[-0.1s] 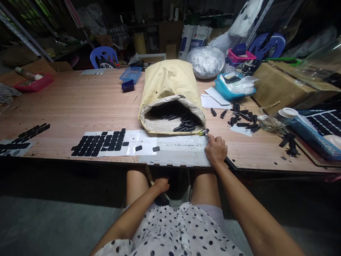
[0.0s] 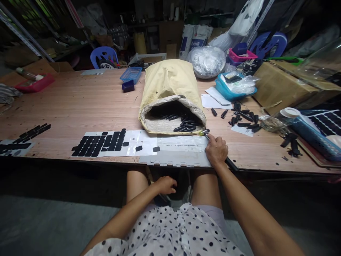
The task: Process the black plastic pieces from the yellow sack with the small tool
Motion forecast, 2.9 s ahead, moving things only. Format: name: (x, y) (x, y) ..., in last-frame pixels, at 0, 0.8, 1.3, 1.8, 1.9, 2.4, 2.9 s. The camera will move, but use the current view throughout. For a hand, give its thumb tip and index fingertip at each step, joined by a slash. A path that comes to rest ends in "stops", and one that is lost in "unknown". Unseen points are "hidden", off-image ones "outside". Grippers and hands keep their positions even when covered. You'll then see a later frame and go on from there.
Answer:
small metal tool with yellow-green head and black handle: (210, 140) (209, 140) (210, 140) (187, 146) (185, 147) (189, 150) (211, 140)
black oblong plastic piece: hidden (174, 119) (176, 147) stops
left hand: (174, 192)/(178, 188) (174, 121)/(174, 120) (177, 149)/(177, 146) stops
right hand: (209, 141)/(207, 136) (209, 143)/(208, 137) (210, 141)/(208, 136) (189, 150)/(183, 143) (186, 151)/(181, 145) (192, 152)/(186, 146) (211, 141)/(208, 137)

